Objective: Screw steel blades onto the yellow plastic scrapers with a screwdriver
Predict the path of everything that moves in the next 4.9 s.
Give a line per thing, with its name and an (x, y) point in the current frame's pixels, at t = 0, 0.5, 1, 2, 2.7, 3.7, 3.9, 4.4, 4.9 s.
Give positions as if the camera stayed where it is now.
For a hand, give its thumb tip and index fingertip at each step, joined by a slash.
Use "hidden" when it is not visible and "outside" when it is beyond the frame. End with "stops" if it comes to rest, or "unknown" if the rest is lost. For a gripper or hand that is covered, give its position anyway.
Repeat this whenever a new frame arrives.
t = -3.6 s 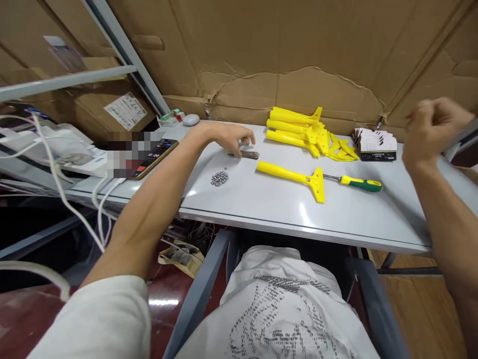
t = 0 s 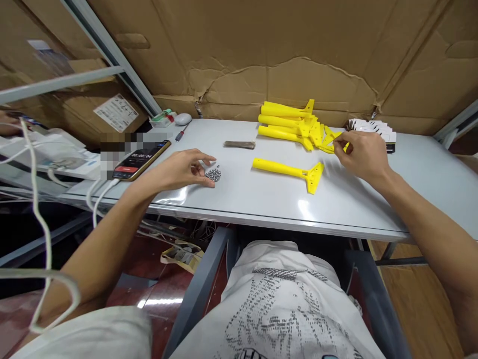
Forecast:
steel blade: hidden hidden hidden hidden (244, 144) (290, 143) (298, 144) (309, 153) (305, 157)
pile of small screws: (213, 175) (228, 164) (230, 163) (236, 159) stops
left hand: (217, 185)/(216, 166) (231, 168)/(228, 160) (222, 176)/(224, 152) (242, 172)/(238, 156) (241, 148)/(240, 143) (301, 148)/(282, 134) (302, 149)/(285, 136) (302, 157)/(295, 155) (290, 157)/(289, 155)
right hand: (340, 144)/(334, 146) (337, 148)/(330, 151) (337, 149)/(330, 152) (337, 149)/(330, 151) (338, 146)/(329, 149) (297, 164)/(300, 160) (300, 165)/(309, 164) (318, 156)/(319, 157) (316, 164)/(315, 161)

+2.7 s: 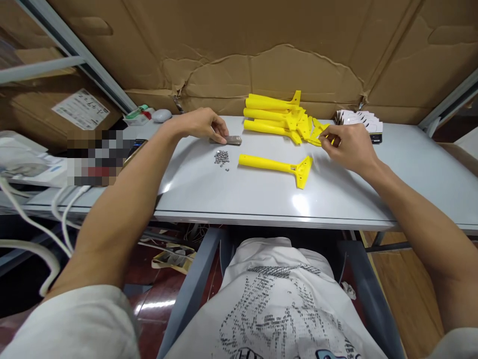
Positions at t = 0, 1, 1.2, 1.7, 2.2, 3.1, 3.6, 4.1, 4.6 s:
steel blade: (230, 140) (272, 136) (281, 136) (297, 146) (290, 149) (286, 146) (318, 165) (311, 161) (306, 163)
left hand: (226, 145)/(225, 140) (286, 141)/(266, 127) (286, 143)/(269, 129) (287, 151)/(281, 150) (276, 152)/(275, 149) (280, 148)/(285, 133) (282, 171)/(290, 143) (282, 168)/(284, 159) (278, 168)/(278, 165)
right hand: (326, 139)/(317, 142) (282, 159)/(286, 154) (285, 159)/(295, 159) (304, 150)/(305, 150) (302, 158)/(301, 155) (295, 165)/(292, 144) (304, 153)/(304, 139) (304, 157)/(311, 142) (300, 158)/(306, 145)

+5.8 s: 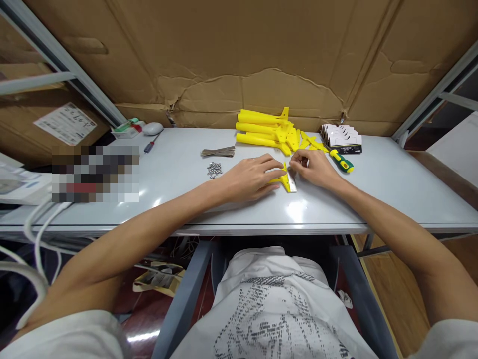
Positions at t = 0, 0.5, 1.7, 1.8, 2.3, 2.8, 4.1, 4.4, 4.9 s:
steel blade: (291, 178) (292, 179) (292, 179) (292, 179) (292, 179) (292, 179) hidden (296, 169) (289, 168)
yellow plastic clamp plate: hidden hidden (291, 175) (296, 168) (302, 160) (298, 156) (291, 171) (290, 168) (283, 168)
left hand: (277, 185)/(284, 175) (272, 182)/(280, 172) (271, 183)/(275, 177) (271, 182)/(275, 176) (269, 181)/(276, 171) (269, 181)/(274, 172) (272, 177)/(277, 171) (271, 175)/(278, 169) (287, 174)/(280, 159)
right hand: (293, 162)/(292, 166) (318, 147)/(314, 138) (289, 170)/(291, 160) (294, 164)/(294, 154) (298, 165)/(317, 152) (299, 168)/(299, 151) (284, 173)/(288, 154) (281, 170)/(292, 155) (272, 170)/(291, 173)

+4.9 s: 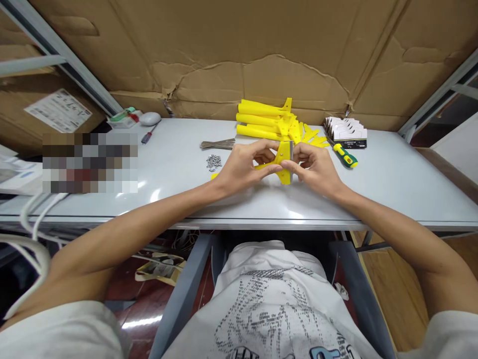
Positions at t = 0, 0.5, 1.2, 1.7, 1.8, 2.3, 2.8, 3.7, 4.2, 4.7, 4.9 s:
yellow plastic scraper handle: (254, 169) (239, 153) (203, 130) (236, 154) (247, 163) (250, 166) (245, 160) (207, 137) (211, 141) (239, 172) (241, 167)
steel blade: (291, 162) (272, 128) (230, 101) (269, 132) (282, 147) (285, 157) (277, 148) (232, 107) (237, 114) (276, 157) (276, 158)
yellow plastic clamp plate: (285, 162) (264, 130) (223, 103) (263, 134) (274, 148) (277, 158) (270, 150) (225, 111) (231, 115) (267, 154) (267, 154)
small screw: hidden hidden hidden (291, 127) (281, 130) (274, 150) (255, 133) (219, 102) (225, 108) hidden hidden
small screw: hidden hidden hidden hidden hidden hidden hidden hidden (223, 161) (264, 146) (264, 148)
left hand: (289, 168)/(282, 152) (271, 141)/(259, 125) (235, 111)/(217, 95) (267, 141)/(256, 127) (278, 156)/(264, 138) (284, 168)/(268, 145) unknown
right hand: (274, 163)/(293, 167) (285, 148)/(289, 158) (216, 167)/(220, 172) (288, 129)/(289, 127) (280, 137)/(284, 131) (272, 153)/(281, 145) (279, 149)/(277, 129) (228, 164)/(225, 164) (234, 159)/(226, 165) (266, 144)/(263, 151) (267, 145)/(263, 152)

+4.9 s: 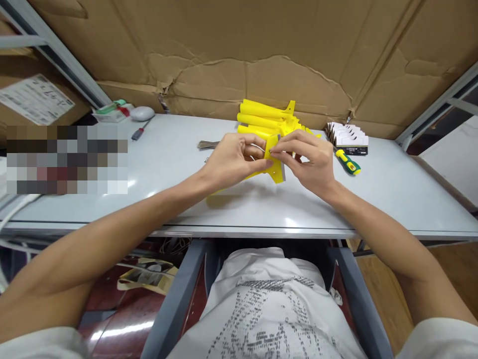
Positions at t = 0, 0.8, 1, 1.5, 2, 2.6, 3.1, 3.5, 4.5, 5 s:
green and yellow screwdriver: (344, 159) (344, 159) (344, 159) (344, 159) (344, 160) (349, 158) (343, 158) (367, 109) (323, 160) (322, 160)
yellow plastic scraper handle: (246, 173) (245, 167) (246, 168) (242, 176) (246, 171) (250, 166) (253, 168) stops
steel blade: (283, 164) (281, 157) (281, 157) hidden hidden (297, 180) (295, 183) stops
yellow plastic clamp plate: (274, 160) (273, 156) (273, 156) (277, 166) (283, 172) (289, 179) (291, 183) stops
left hand: (287, 165)/(271, 159) (285, 162)/(271, 155) (281, 160)/(270, 156) (275, 167)/(271, 168) unknown
right hand: (274, 149)/(269, 156) (264, 155)/(280, 148) (266, 154)/(280, 142) (279, 164)/(276, 161) (347, 154)/(348, 149) (291, 188)/(298, 184) (344, 164)/(349, 152) (390, 102)/(402, 105) (324, 126)/(332, 142) (325, 127)/(333, 142)

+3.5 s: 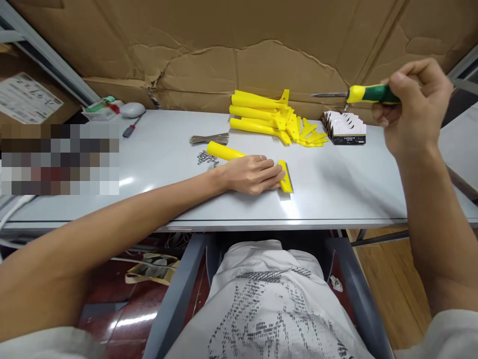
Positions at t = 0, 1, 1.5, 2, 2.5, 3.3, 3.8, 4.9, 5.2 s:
green and yellow screwdriver: (362, 94) (316, 150) (315, 151) (309, 146) (311, 148) (302, 126) (296, 127) (304, 129) (304, 130)
steel blade: (290, 177) (292, 177) (291, 178) (290, 179) (290, 178) (291, 168) stops
yellow plastic clamp plate: (285, 177) (287, 178) (286, 178) (285, 179) (286, 178) (286, 168) stops
left hand: (281, 184)/(280, 181) (282, 184)/(281, 181) (282, 185)/(282, 176) (282, 185)/(283, 177) (283, 185)/(282, 176) (280, 175)/(282, 170) stops
right hand: (386, 84)/(400, 87) (316, 114)/(326, 131) (317, 115)/(327, 131) (302, 114)/(319, 126) (312, 121)/(320, 131) (310, 94)/(302, 73) (310, 111)/(317, 78) (334, 99)/(322, 87) (322, 113)/(327, 89)

